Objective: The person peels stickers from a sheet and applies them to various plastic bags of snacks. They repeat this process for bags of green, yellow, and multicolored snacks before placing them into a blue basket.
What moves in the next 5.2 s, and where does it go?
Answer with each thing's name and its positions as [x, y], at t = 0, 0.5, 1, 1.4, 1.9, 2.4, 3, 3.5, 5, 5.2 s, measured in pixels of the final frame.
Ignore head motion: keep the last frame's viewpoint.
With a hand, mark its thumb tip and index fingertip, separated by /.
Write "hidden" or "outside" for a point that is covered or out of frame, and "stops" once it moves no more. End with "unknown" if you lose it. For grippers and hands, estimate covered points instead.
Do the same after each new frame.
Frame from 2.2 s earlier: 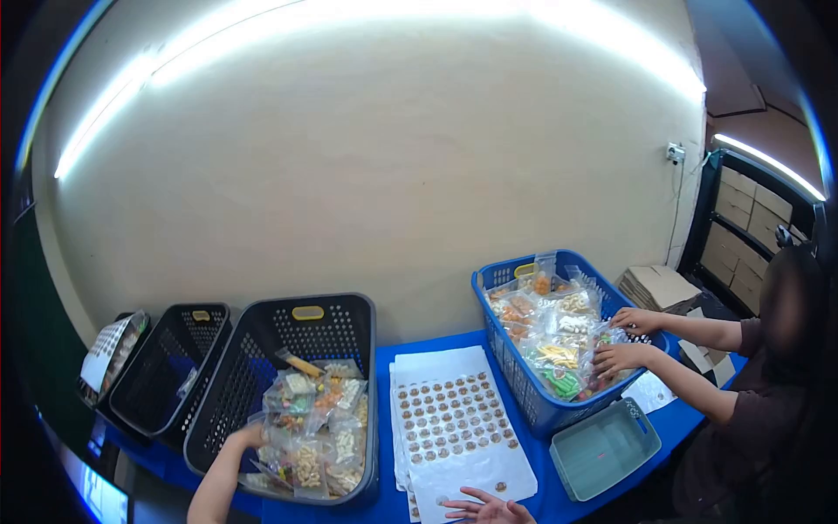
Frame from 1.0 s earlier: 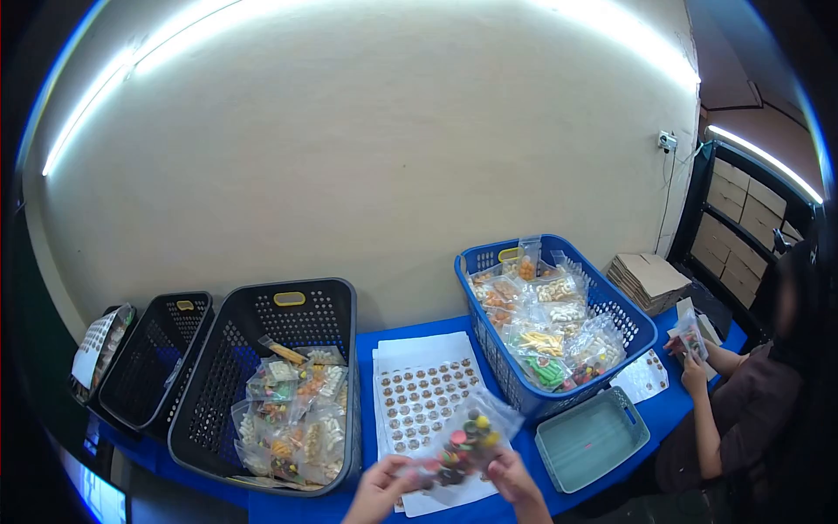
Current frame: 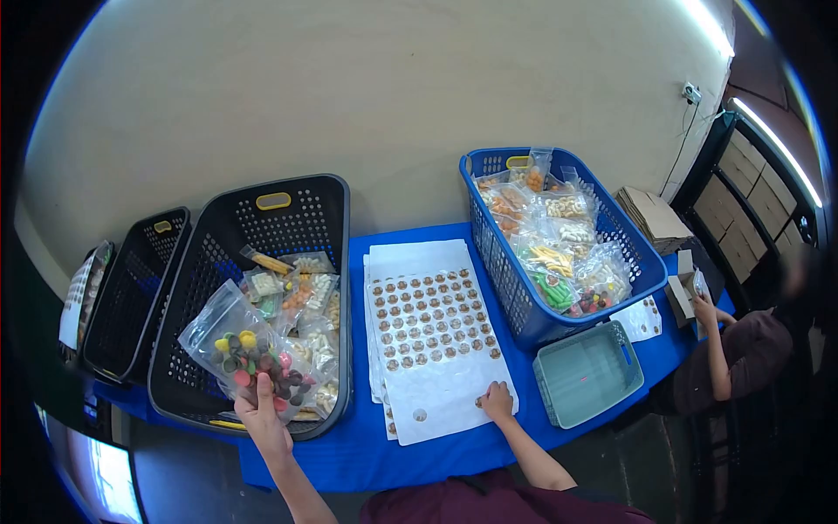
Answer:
clear bag of brown, yellow and pink snacks: [251, 356] [243, 358] [250, 354] [257, 359] [453, 359] [549, 343] [575, 338] [565, 348] [594, 361] [589, 359]
round brown sticker: [494, 354] [494, 354] [492, 366] [459, 409] [544, 360] [560, 354] [586, 351] [575, 355] [600, 370] [595, 370]
left hand: [258, 375]/[261, 366] [255, 374]/[261, 374] [258, 374]/[261, 368] [263, 376]/[266, 370] [456, 378]/[457, 360] [539, 360]/[535, 351] [576, 356]/[570, 349] [564, 363]/[561, 358] [595, 377]/[587, 368] [595, 365]/[589, 366]
right hand: [485, 395]/[490, 391] [491, 361]/[496, 349] [492, 369]/[495, 361] [459, 413]/[460, 408] [550, 361]/[549, 349] [567, 357]/[572, 336] [593, 349]/[600, 327] [586, 355]/[588, 325] [604, 360]/[595, 353] [592, 362]/[581, 349]

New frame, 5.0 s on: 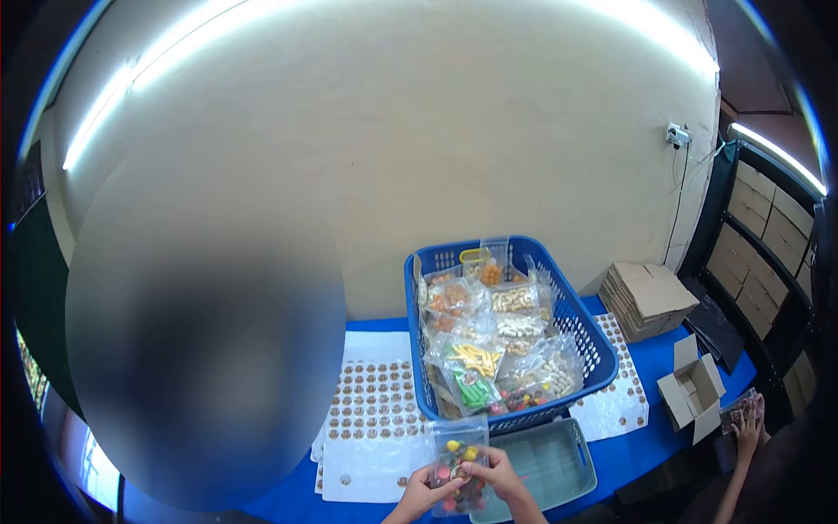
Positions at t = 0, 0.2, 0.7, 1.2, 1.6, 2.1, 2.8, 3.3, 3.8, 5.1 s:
clear bag of brown, yellow and pink snacks: [458, 465] [457, 462] [475, 459] [477, 457] [455, 462] [382, 459] [362, 478] [364, 491] [399, 475] [479, 458]
round brown sticker: [460, 476] [457, 475] [473, 470] [478, 469] [451, 477] [378, 476] [361, 490] [365, 502] [397, 489] [482, 469]
left hand: [457, 481]/[457, 471] [455, 470]/[456, 469] [470, 465]/[473, 469] [469, 462]/[469, 463] [453, 472]/[448, 472] [371, 457]/[379, 468] [353, 497]/[356, 487] [355, 504]/[360, 500] [394, 495]/[396, 484] [456, 448]/[462, 448]
right hand: [464, 467]/[461, 458] [460, 466]/[459, 451] [481, 467]/[478, 455] [482, 477]/[484, 455] [448, 490]/[458, 472] [383, 486]/[393, 463] [362, 493]/[363, 487] [366, 502]/[369, 498] [400, 489]/[403, 479] [483, 468]/[483, 461]

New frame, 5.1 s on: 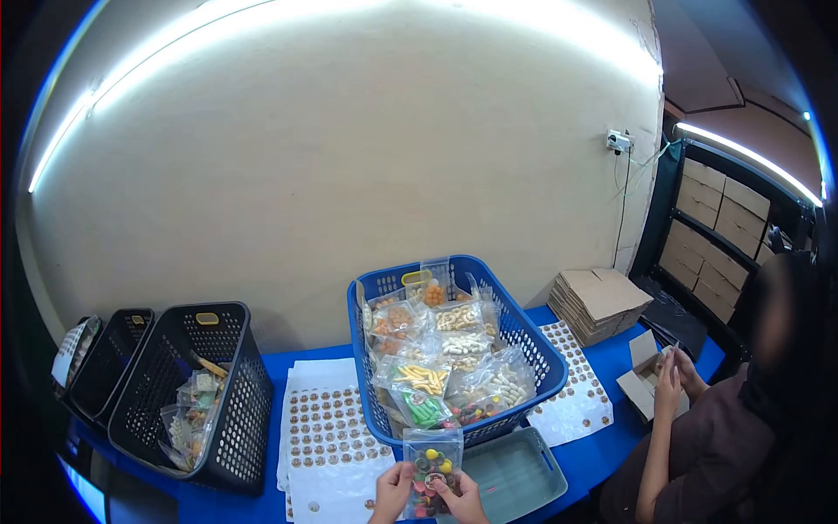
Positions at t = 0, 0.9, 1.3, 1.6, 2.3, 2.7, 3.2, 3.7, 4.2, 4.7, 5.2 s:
clear bag of brown, yellow and pink snacks: [432, 473] [372, 492] [341, 497] [302, 489] [359, 496] [350, 519] outside [306, 490] [397, 496] [430, 479] [527, 363]
round brown sticker: [436, 483] [361, 509] hidden hidden hidden hidden hidden hidden [407, 520] [444, 492] [531, 366]
left hand: [408, 465]/[415, 465] [333, 468]/[342, 477] [308, 480]/[311, 484] [247, 466]/[258, 475] outside/[307, 522] outside [275, 518]/outside [258, 464]/[272, 478] [350, 472]/[404, 473] [405, 467]/[408, 441] [394, 496]/[396, 484]
right hand: [436, 482]/[436, 475] [388, 496]/[399, 475] [311, 503]/[323, 504] [273, 505]/[286, 505] outside outside outside outside outside [473, 504]/[464, 505] [529, 410]/[518, 429]

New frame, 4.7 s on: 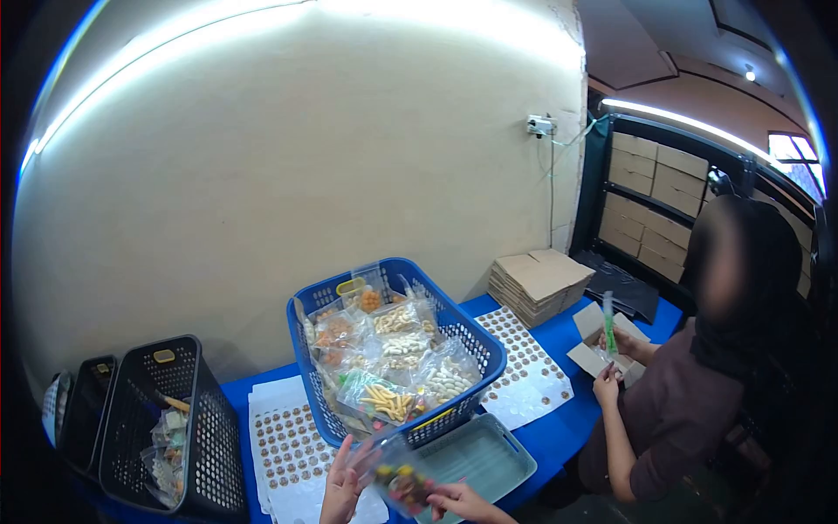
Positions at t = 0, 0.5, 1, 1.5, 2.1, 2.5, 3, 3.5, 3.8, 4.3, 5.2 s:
clear bag of brown, yellow and pink snacks: [397, 478] [468, 353] [391, 397] stops
clear bag of multicolored snacks: hidden hidden hidden hidden hidden hidden hidden [134, 415] [221, 506] [301, 515] outside
round brown sticker: [403, 487] [463, 354] [397, 386] hidden hidden hidden hidden hidden hidden hidden hidden
left hand: [352, 466]/[353, 442] [354, 497]/[355, 486] [285, 506]/[291, 500] [132, 485]/[138, 479] [128, 419]/[133, 421] [193, 491]/[194, 482] [197, 498]/[200, 492] [122, 418]/[124, 410] [189, 501]/[192, 501] outside/[245, 519] outside
right hand: [431, 495]/[425, 497] [465, 397]/[459, 417] [384, 499]/[386, 496] [350, 485]/[375, 445] outside/[336, 502] outside/[343, 513] outside/[334, 509] outside/[368, 522] outside/[273, 522] [306, 523]/[294, 522] outside

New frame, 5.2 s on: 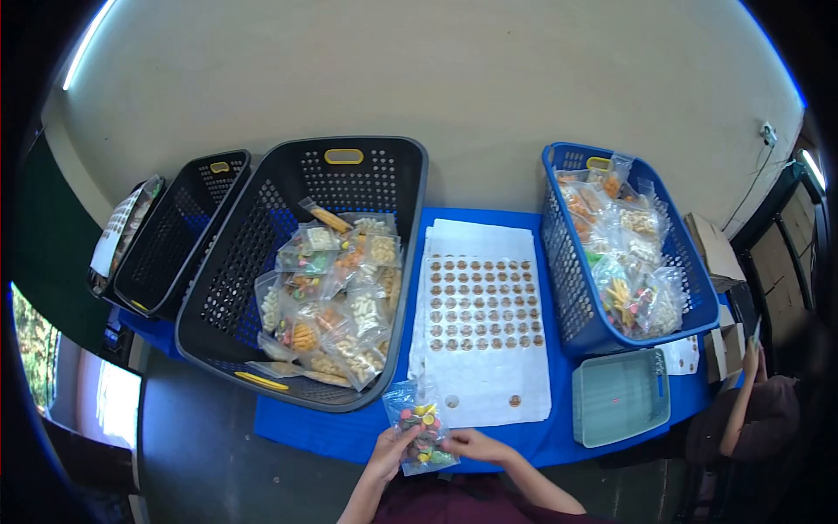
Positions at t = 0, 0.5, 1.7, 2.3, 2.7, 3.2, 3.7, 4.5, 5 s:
clear bag of multicolored snacks: [420, 427] [418, 448] [433, 430] [478, 420] [491, 414] [541, 399] [594, 396] [618, 411] [595, 434]
round brown sticker: [436, 345] [436, 345] [471, 404] [480, 426] [491, 417] [540, 403] [592, 402] hidden hidden
left hand: [417, 428]/[426, 427] [413, 448]/[426, 445] [431, 436]/[441, 430] [468, 421]/[476, 411] [489, 423]/[492, 405] [536, 408]/[537, 398] [594, 406]/[592, 392] [612, 426]/[609, 416] [590, 438]/[585, 428]
right hand: [442, 443]/[439, 449] [432, 362]/[443, 338] [480, 398]/[478, 386] [492, 425]/[506, 409] [500, 420]/[522, 404] [545, 413]/[551, 394] [600, 403]/[598, 391] [629, 418]/[625, 409] [601, 444]/[593, 435]

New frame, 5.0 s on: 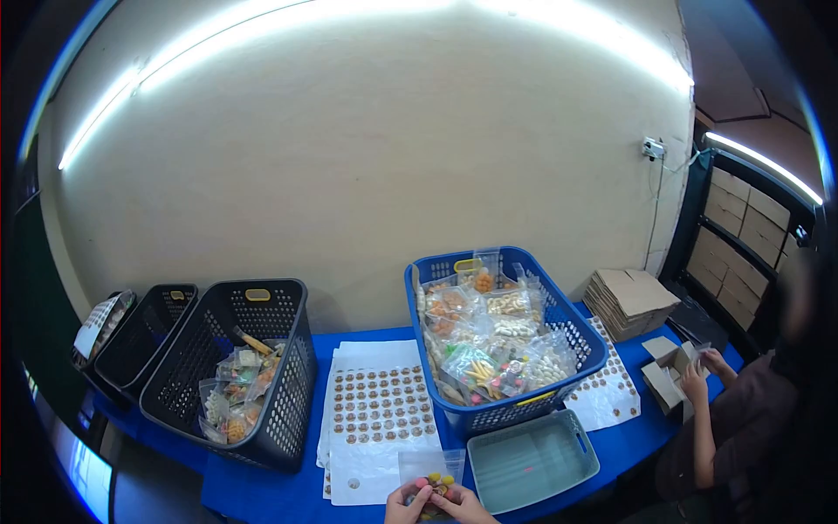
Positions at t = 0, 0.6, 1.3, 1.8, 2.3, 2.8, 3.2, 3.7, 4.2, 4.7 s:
clear bag of multicolored snacks: [432, 487] [461, 479] [481, 475] [481, 470] [472, 473] [480, 474] [495, 460] [481, 444] [469, 438] [478, 451]
round brown sticker: hidden [468, 483] [485, 478] [482, 476] [473, 480] [480, 479] [491, 468] [481, 451] [471, 445] [479, 457]
left hand: [427, 491]/[426, 484] [460, 482]/[465, 478] [477, 481]/[481, 474] [481, 487]/[474, 471] [466, 474]/[470, 469] [477, 470]/[480, 470] [484, 460]/[486, 449] [470, 450]/[475, 442] [465, 447]/[462, 439] [472, 451]/[469, 448]
right hand: [434, 495]/[431, 488] [465, 493]/[458, 486] [486, 481]/[475, 482] [490, 468]/[477, 477] [475, 479]/[475, 487] [483, 476]/[475, 483] [501, 462]/[484, 466] [487, 453]/[477, 450] [471, 451]/[463, 442] [476, 456]/[471, 455]

